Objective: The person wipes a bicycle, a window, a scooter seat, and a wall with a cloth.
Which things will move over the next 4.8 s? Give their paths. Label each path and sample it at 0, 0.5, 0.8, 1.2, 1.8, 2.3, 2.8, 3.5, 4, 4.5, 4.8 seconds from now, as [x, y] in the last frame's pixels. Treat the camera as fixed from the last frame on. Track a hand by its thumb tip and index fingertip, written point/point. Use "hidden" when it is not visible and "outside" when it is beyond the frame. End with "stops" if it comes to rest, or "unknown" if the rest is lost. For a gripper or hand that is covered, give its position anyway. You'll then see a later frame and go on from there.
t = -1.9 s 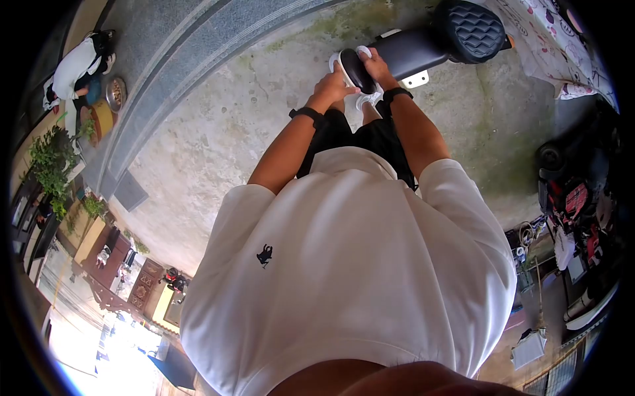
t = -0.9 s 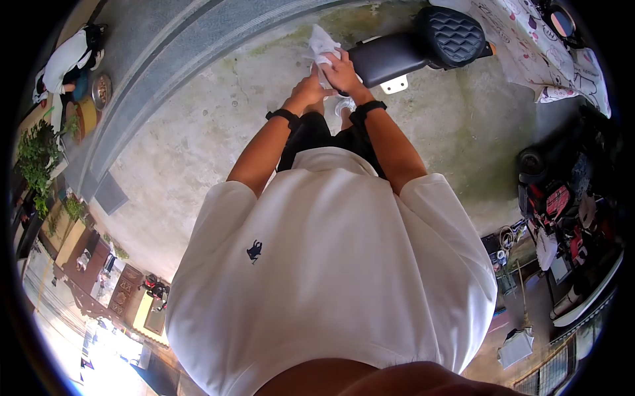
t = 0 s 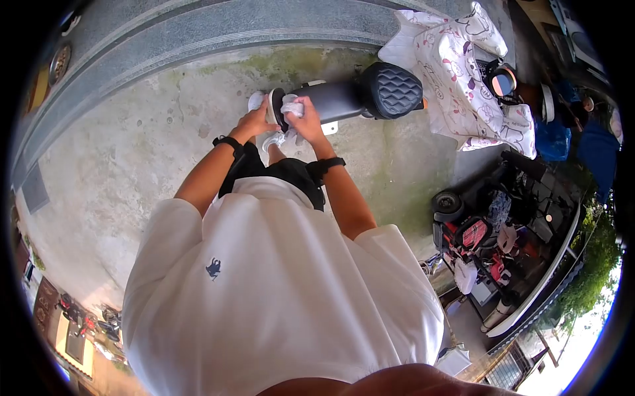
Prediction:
light gray cleaning cloth: [293, 108] [295, 117] [306, 121] [293, 101] [316, 110] [297, 88] [321, 81] [346, 126] [346, 99] [313, 134] [332, 120]
left hand: [279, 131]/[265, 96] [279, 129]/[265, 93] [280, 129]/[267, 93] [280, 130]/[266, 94] [285, 129]/[277, 86] unknown
right hand: [288, 114]/[295, 99] [288, 129]/[296, 114] [298, 118]/[316, 110] [286, 106]/[293, 102] [311, 118]/[321, 105] [308, 96]/[302, 84] [314, 100]/[315, 86] [341, 127]/[349, 129] [338, 107]/[346, 97] [306, 144]/[307, 136] [331, 123]/[340, 115]

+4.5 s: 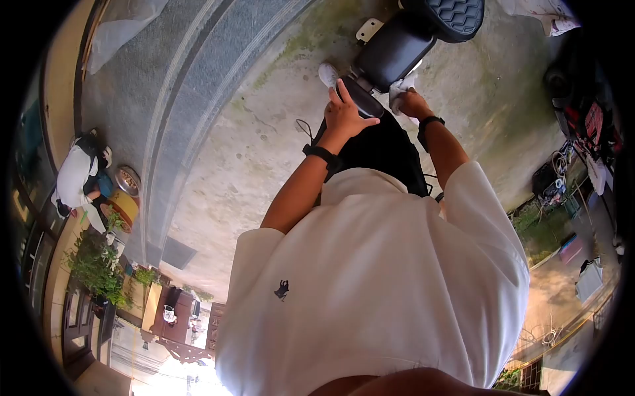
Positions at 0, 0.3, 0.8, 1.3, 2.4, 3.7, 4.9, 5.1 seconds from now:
light gray cleaning cloth: [402, 91] [411, 69] [389, 65] [410, 80] [393, 76] [376, 69] [370, 70] [379, 78]
right hand: [401, 105]/[397, 95] [412, 73]/[415, 60] [388, 85]/[377, 77] [413, 86]/[412, 73] [386, 98]/[381, 90] [368, 90]/[363, 87] [365, 91]/[351, 79] [380, 100]/[368, 91]

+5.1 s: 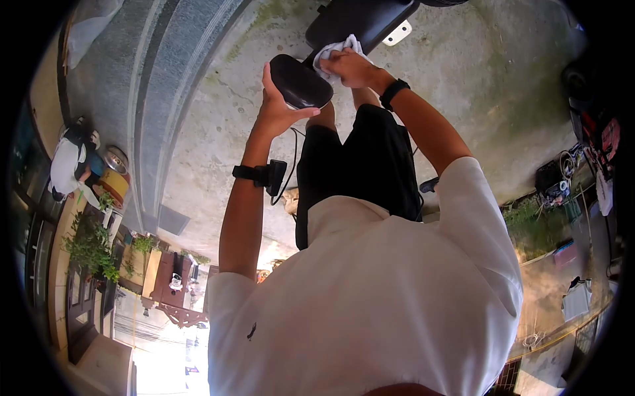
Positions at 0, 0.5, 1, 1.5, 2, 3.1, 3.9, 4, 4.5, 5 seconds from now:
light gray cleaning cloth: [337, 51] [347, 76] [337, 42] [386, 75] [313, 53] [307, 140] [170, 243] [164, 245] [82, 213] [44, 201]
left hand: [316, 110]/[265, 65] [316, 111]/[265, 65] [315, 111]/[264, 66] [316, 111]/[263, 65] [315, 112]/[263, 66] [307, 170]/[264, 122] [186, 251]/[171, 247] [180, 256]/[163, 246] [82, 217]/[80, 214] [41, 202]/[42, 200]
right hand: [339, 79]/[322, 69] [349, 82]/[345, 68] [316, 67]/[309, 61] [362, 90]/[357, 82] [328, 72]/[310, 58] [324, 154]/[297, 129] [173, 237]/[158, 238] [166, 238]/[151, 240] [102, 219]/[82, 208] [35, 140]/[37, 128]

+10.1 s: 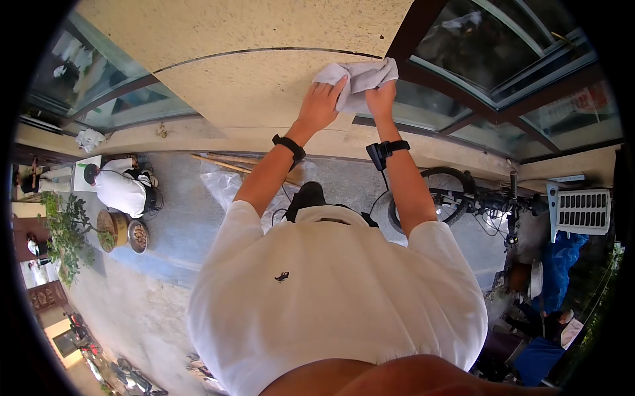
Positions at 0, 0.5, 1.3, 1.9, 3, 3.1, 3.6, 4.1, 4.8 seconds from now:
light gray cleaning cloth: [357, 79] [352, 75] [287, 87] [196, 83] [170, 89] [181, 87] [249, 72] [238, 78] [161, 76]
left hand: [336, 102]/[346, 75] [351, 94]/[355, 67] [299, 102]/[288, 77] [192, 86]/[184, 73] [195, 79]/[186, 71] [215, 73]/[205, 63] [248, 81]/[234, 64] [281, 74]/[270, 53] [176, 67]/[155, 63]
right hand: [369, 74]/[389, 58] [359, 91]/[371, 74] [280, 98]/[288, 82] outside outside outside outside stops

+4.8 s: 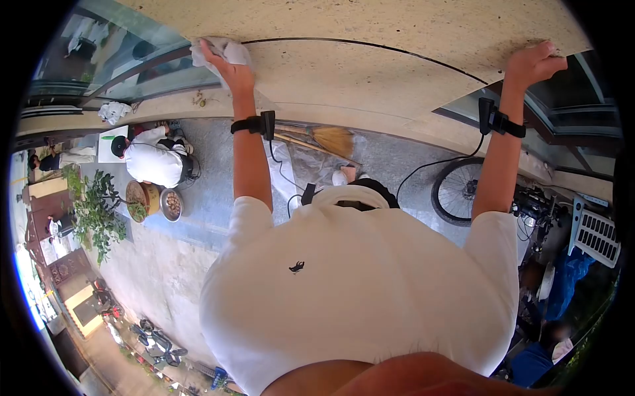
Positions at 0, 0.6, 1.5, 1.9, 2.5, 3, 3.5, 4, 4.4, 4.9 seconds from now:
light gray cleaning cloth: [222, 56] [315, 64] [365, 72] [426, 81] [247, 61] [377, 61] [494, 99] [495, 124] [505, 118] [554, 74]
left hand: [244, 46]/[211, 39] [360, 63]/[326, 37] [405, 80]/[409, 52] [434, 99]/[456, 85] [251, 54]/[228, 52] [368, 43]/[349, 40] [491, 102]/[485, 91] [483, 134]/[480, 117] [518, 157]/[515, 137] [572, 327]/[582, 314]
right hand: [548, 45]/[546, 51] [549, 47]/[547, 52] [546, 53]/[545, 51] [547, 53]/[546, 51] [545, 54]/[543, 57] [533, 48]/[539, 46] [492, 118]/[478, 108] [506, 123]/[490, 111] [518, 113]/[519, 106] [554, 76]/[558, 72]

